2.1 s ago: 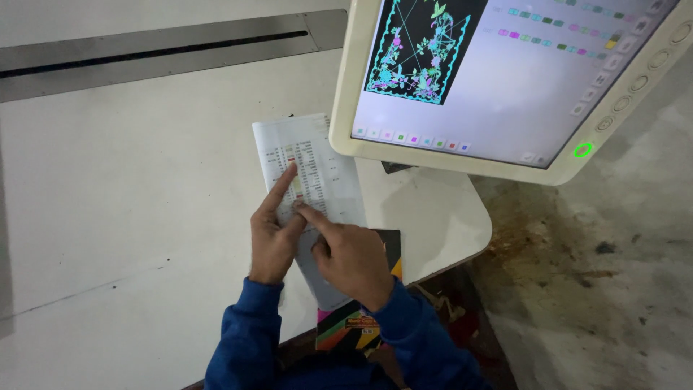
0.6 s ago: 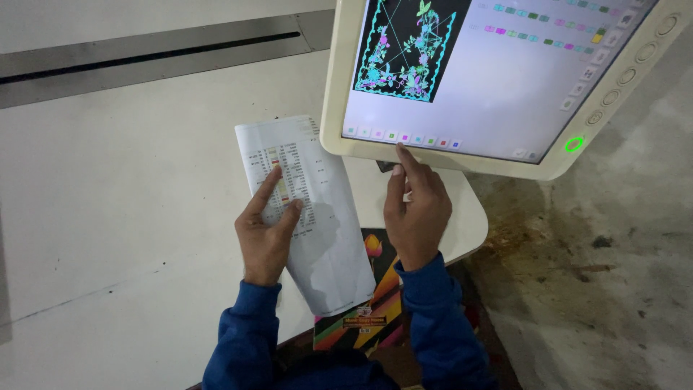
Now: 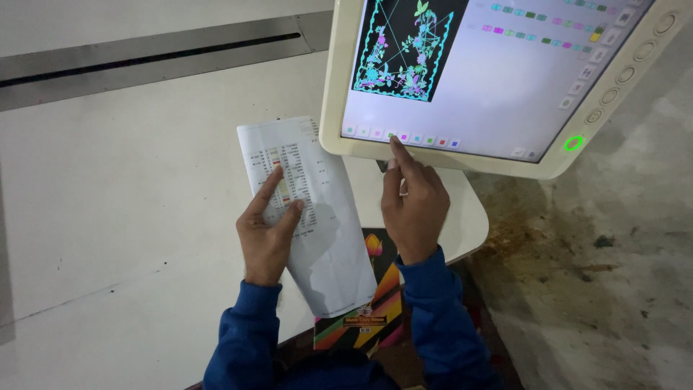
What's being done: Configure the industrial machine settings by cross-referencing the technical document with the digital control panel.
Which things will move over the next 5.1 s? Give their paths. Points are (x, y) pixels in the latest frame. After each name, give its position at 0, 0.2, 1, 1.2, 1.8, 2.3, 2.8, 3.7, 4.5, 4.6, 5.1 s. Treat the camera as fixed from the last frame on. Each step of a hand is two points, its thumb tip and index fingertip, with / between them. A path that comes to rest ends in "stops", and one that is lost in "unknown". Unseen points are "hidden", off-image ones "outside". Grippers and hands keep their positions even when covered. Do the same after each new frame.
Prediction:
right hand: (394, 164)/(395, 143) (391, 170)/(392, 152) (390, 174)/(391, 155) (389, 174)/(393, 153) (378, 167)/(380, 140) (373, 183)/(365, 159) (330, 218)/(315, 205) (404, 161)/(406, 142) (393, 171)/(392, 154) (394, 173)/(391, 155) (390, 176)/(388, 154)

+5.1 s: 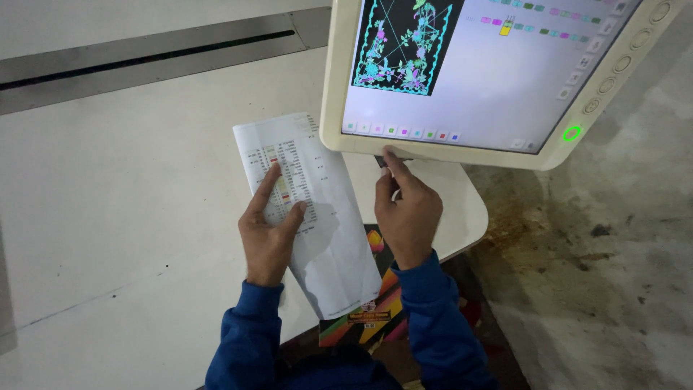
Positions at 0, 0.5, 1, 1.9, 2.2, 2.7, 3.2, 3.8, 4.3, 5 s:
right hand: (389, 172)/(387, 151) (376, 178)/(372, 150) (386, 179)/(381, 150) (383, 179)/(381, 155) (358, 181)/(356, 151) (364, 183)/(364, 150) (371, 187)/(368, 155) (403, 178)/(404, 155) (408, 179)/(412, 158) (401, 185)/(404, 160)

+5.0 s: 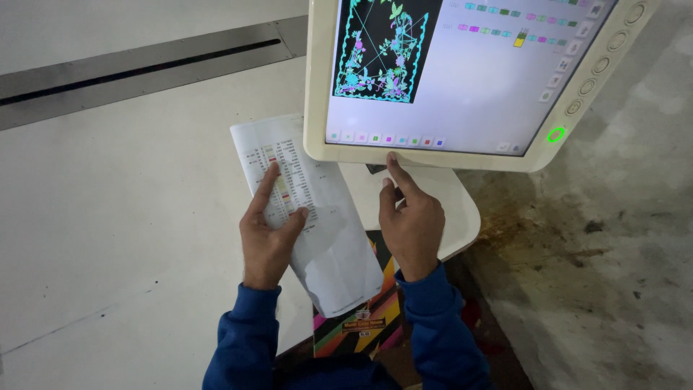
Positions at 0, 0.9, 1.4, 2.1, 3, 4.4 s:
right hand: (391, 185)/(393, 161) (372, 179)/(377, 141) (370, 183)/(372, 154) (372, 186)/(374, 155) (389, 176)/(395, 152) (384, 178)/(390, 155)

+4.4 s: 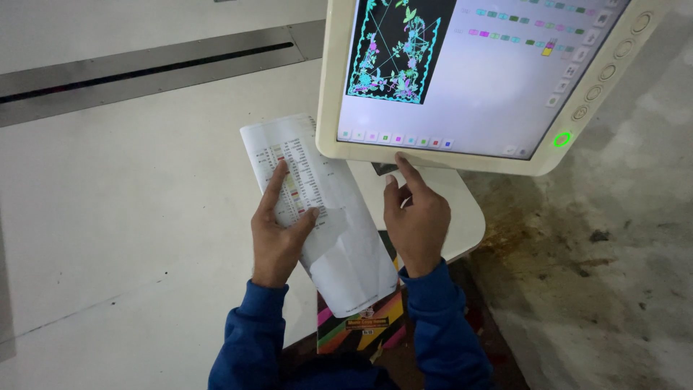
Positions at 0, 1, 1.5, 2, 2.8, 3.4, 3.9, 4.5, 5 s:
right hand: (393, 181)/(400, 158) (386, 190)/(394, 158) (383, 191)/(394, 159) (378, 191)/(384, 161) (402, 180)/(400, 156) (418, 171)/(418, 152) (387, 175)/(383, 156) (332, 230)/(323, 223) (333, 227)/(320, 215)

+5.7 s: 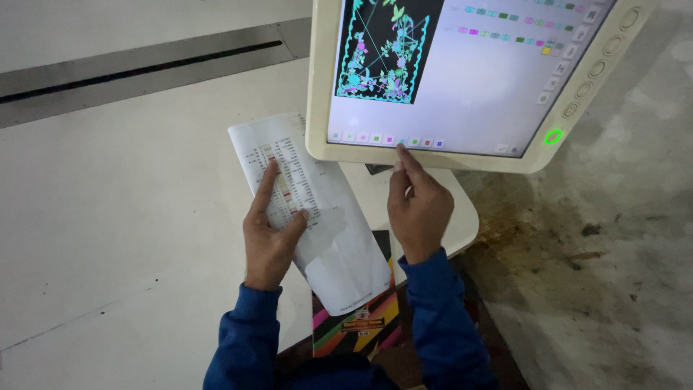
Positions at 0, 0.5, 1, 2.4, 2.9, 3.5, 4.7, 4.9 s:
right hand: (404, 168)/(402, 151) (337, 218)/(328, 203) (333, 219)/(324, 210) (334, 219)/(326, 209) (328, 223)/(319, 213) (377, 177)/(382, 147) (327, 228)/(319, 217) (326, 227)/(320, 218)

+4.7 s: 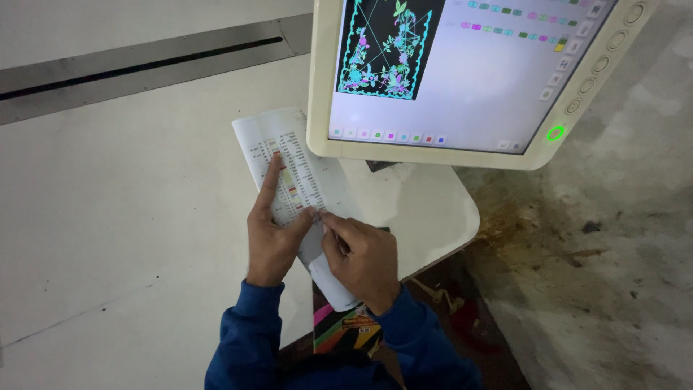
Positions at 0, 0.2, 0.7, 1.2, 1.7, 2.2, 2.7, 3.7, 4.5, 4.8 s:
left hand: (316, 215)/(277, 157) (316, 213)/(279, 157) (323, 210)/(312, 185) (318, 209)/(309, 183) (314, 207)/(301, 182) stops
right hand: (328, 226)/(320, 215) (327, 225)/(321, 216) (329, 225)/(323, 216) (341, 216)/(335, 199) (391, 167)/(397, 145) (378, 181)/(377, 162) (330, 218)/(323, 210) stops

